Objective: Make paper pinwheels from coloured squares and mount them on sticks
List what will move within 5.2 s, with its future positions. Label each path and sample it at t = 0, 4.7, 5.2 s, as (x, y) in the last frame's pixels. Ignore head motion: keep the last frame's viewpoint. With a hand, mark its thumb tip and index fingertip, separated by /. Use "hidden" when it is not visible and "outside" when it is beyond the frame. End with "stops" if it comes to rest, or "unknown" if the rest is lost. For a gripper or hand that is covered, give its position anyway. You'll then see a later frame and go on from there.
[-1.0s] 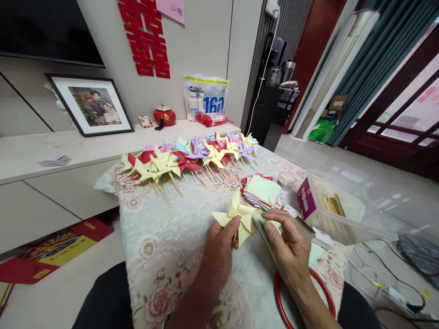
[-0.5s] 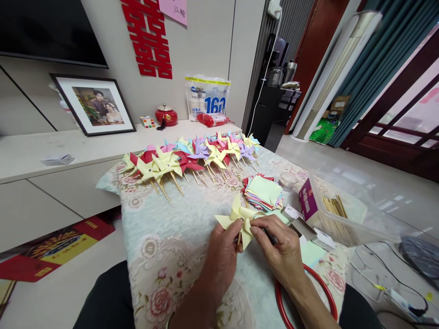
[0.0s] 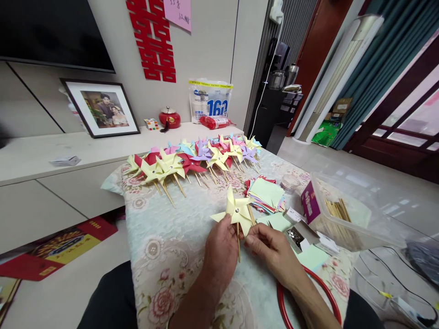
left hand: (233, 212)/(241, 216) (241, 225)/(248, 222) (241, 225)/(248, 224)

